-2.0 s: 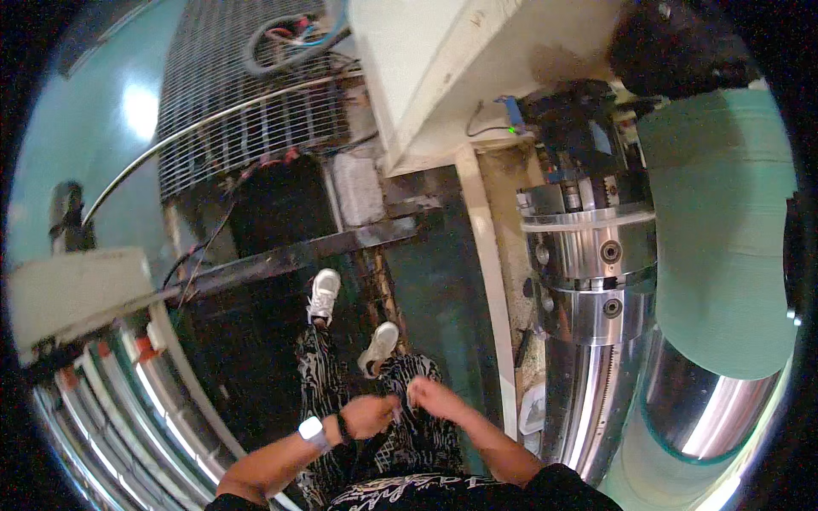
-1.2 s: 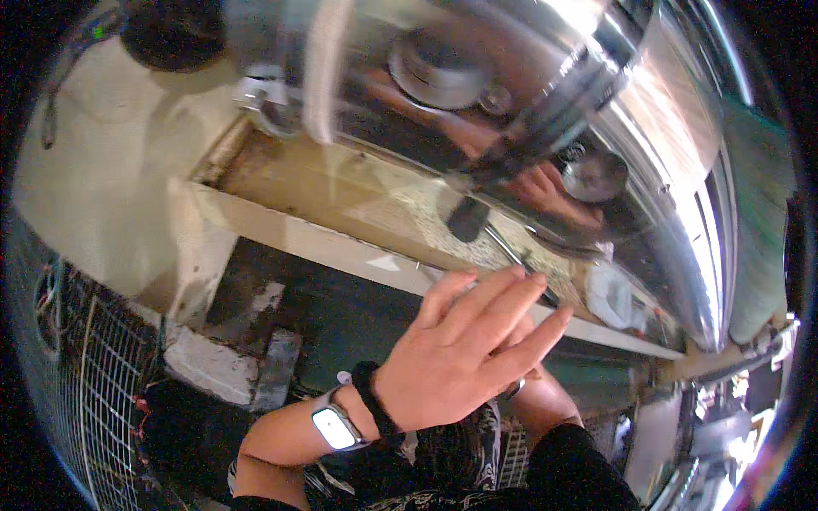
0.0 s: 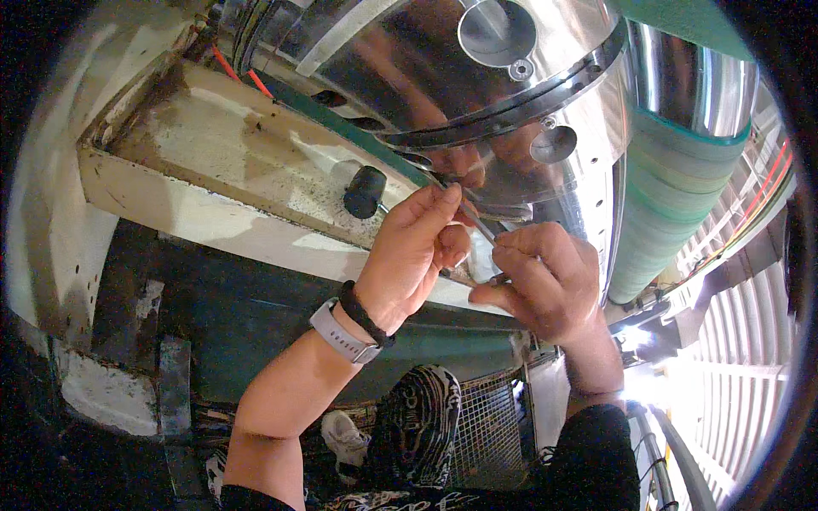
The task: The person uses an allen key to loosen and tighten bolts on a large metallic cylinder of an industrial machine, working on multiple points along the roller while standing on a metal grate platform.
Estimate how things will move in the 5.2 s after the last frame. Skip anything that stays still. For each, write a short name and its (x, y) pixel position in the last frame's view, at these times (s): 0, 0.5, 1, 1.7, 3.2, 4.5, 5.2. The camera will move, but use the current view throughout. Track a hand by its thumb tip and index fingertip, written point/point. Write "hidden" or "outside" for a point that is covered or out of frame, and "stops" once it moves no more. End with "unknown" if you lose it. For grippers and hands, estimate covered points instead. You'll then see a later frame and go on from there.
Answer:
silver L-shaped allen key: (476, 224) (481, 207) (485, 228) (488, 211) (496, 244) (461, 200) (471, 209)
left hand: (446, 193)/(465, 205) (441, 174)/(455, 194) (434, 176)/(446, 190) (439, 173)/(453, 186) (466, 208)/(499, 219) (431, 166)/(460, 176) (438, 168)/(462, 185)
right hand: (488, 280)/(499, 260) (492, 257)/(523, 254) (499, 291)/(506, 269) (523, 185)/(514, 179) (512, 316)/(541, 273) (488, 278)/(476, 192) (525, 239)/(474, 214)

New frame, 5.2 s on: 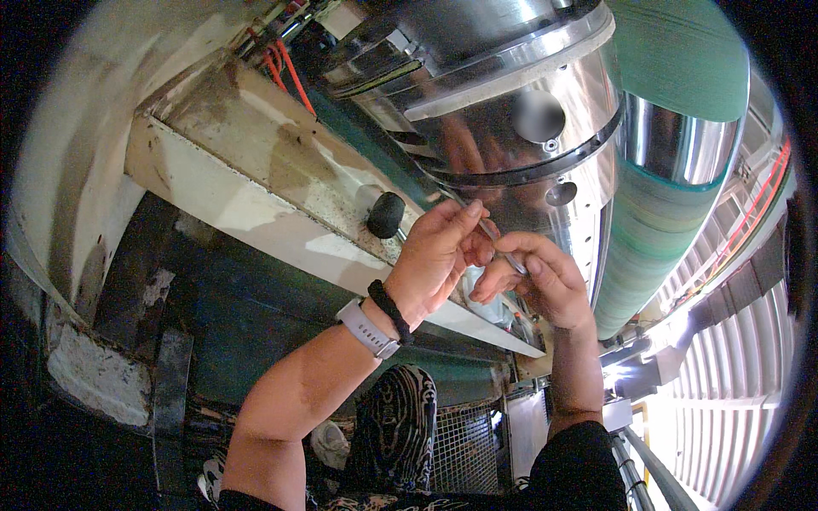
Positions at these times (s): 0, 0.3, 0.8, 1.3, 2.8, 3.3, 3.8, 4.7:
silver L-shaped allen key: (493, 235) (484, 232) (492, 220) (487, 220) (493, 246) (475, 210) (469, 208) (469, 206)
left hand: (470, 202)/(486, 217) (466, 200)/(478, 218) (467, 194)/(473, 212) (459, 191)/(465, 205) (474, 218)/(489, 232) (443, 184)/(471, 196) (429, 171)/(458, 183) (445, 167)/(459, 189)
right hand: (533, 259)/(497, 238) (505, 289)/(483, 244) (519, 222)/(521, 224) (523, 271)/(499, 227) (555, 260)/(498, 257) (546, 213)/(486, 228) (532, 221)/(488, 220) (513, 234)/(475, 204)

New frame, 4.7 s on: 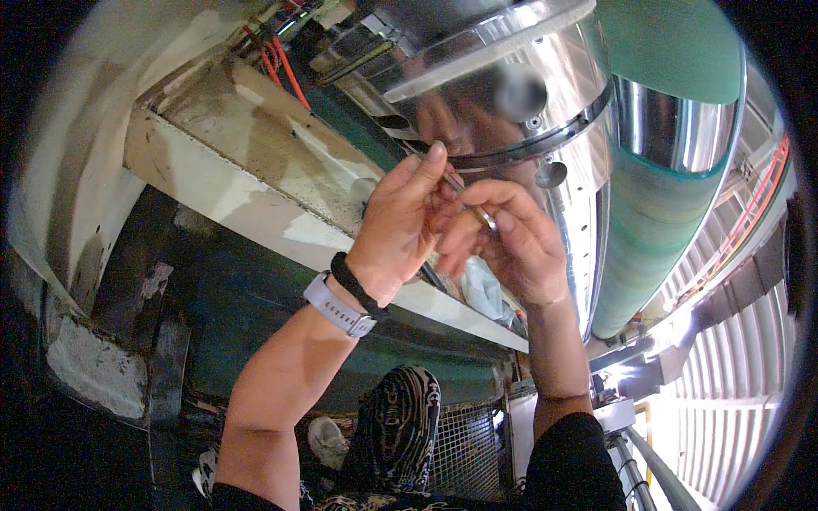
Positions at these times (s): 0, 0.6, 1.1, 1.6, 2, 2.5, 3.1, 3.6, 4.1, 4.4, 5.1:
silver L-shaped allen key: (459, 187) (462, 185) (456, 190) (466, 192) (465, 184) (459, 181) (454, 181) (468, 169) (443, 150) (427, 142) (429, 150)
left hand: (434, 149)/(449, 172) (432, 143)/(441, 173) (425, 141)/(441, 165) (429, 146)/(442, 170) (425, 140)/(440, 167) (419, 135)/(436, 158) (422, 137)/(436, 158) (421, 126)/(439, 145) (405, 111)/(431, 126) stops
right hand: (504, 214)/(464, 184) (470, 185)/(472, 182) (518, 164)/(481, 137) (489, 219)/(489, 187) (497, 216)/(512, 165) (477, 214)/(500, 176) (455, 205)/(498, 186) (481, 206)/(506, 176) (451, 188)/(441, 127) (441, 182)/(443, 149) (477, 199)/(414, 197)

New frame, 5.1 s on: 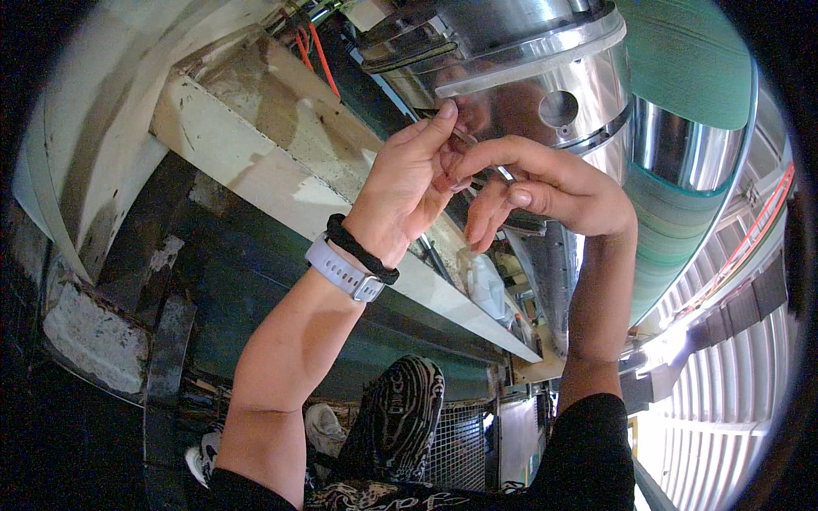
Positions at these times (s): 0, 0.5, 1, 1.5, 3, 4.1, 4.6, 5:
silver L-shaped allen key: (476, 146) (478, 125) (479, 136) (486, 116) (344, 288) (467, 203) stops
left hand: (447, 106)/(472, 121) (440, 104)/(461, 117) (442, 110)/(465, 122) (416, 133)/(402, 138) (337, 191)/(322, 176) (331, 190)/(316, 175) stops
right hand: (523, 191)/(464, 185) (506, 98)/(487, 107) (540, 112)/(496, 114) (476, 142)/(476, 121) (338, 304)/(343, 301) (466, 209)/(450, 209) (461, 205)/(441, 207) (460, 204)/(440, 203)

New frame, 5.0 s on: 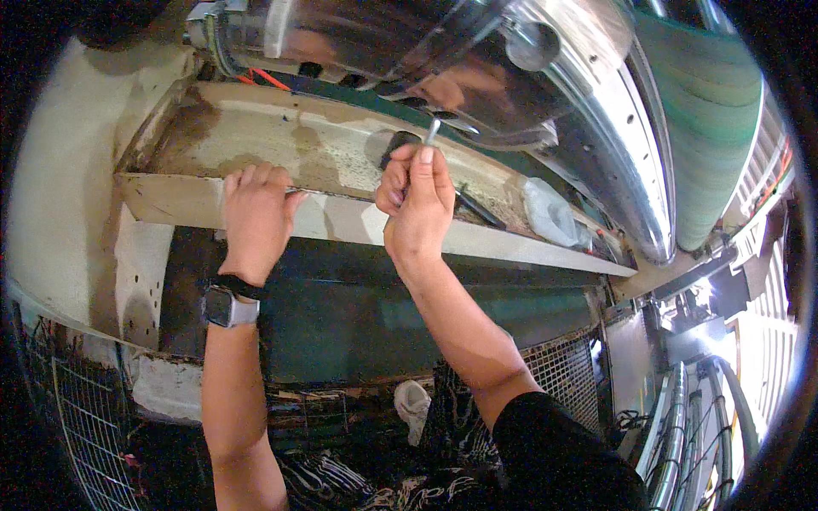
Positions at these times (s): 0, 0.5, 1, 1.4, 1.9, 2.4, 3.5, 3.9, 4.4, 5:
silver L-shaped allen key: (428, 141) (393, 143) (437, 159) (439, 146) (439, 149) (439, 151) (426, 133) (414, 133) (357, 163) (427, 138)
right hand: (425, 147)/(401, 156) (367, 112)/(344, 137) (433, 178)/(423, 199) (442, 158)/(436, 186) (440, 158)/(429, 185) (445, 155)/(427, 188) (428, 147)/(423, 173) (413, 145)/(407, 169) (370, 138)/(331, 148) (429, 153)/(424, 173)

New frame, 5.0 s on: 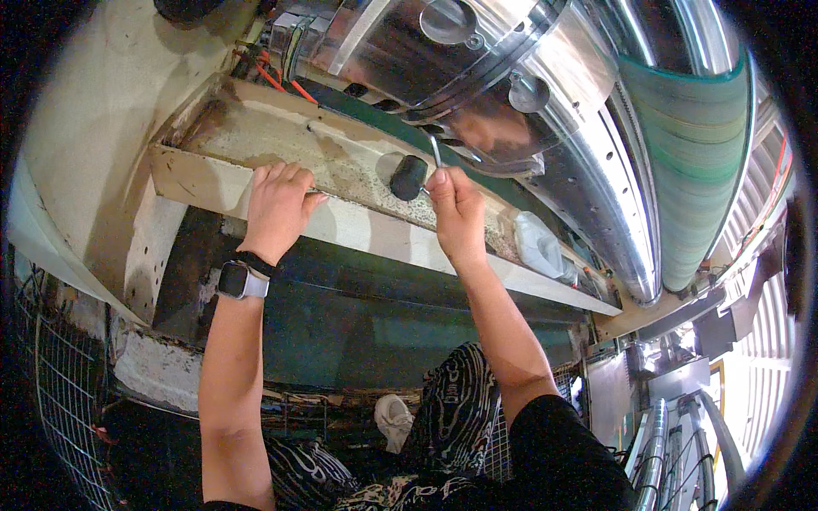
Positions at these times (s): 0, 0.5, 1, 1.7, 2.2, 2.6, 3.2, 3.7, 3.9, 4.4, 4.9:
silver L-shaped allen key: (437, 161) (438, 155) (430, 154) (410, 156) (405, 170) (412, 132) (395, 140) (366, 129) (360, 155) (393, 125) (390, 126)
right hand: (438, 173)/(431, 191) (438, 166)/(435, 187) (430, 164)/(420, 187) (402, 147)/(352, 165) (404, 182)/(387, 199) (413, 144)/(411, 169) (396, 149)/(376, 172) (357, 136)/(325, 159) (368, 163)/(348, 195) (399, 129)/(397, 169) (397, 133)/(391, 169)

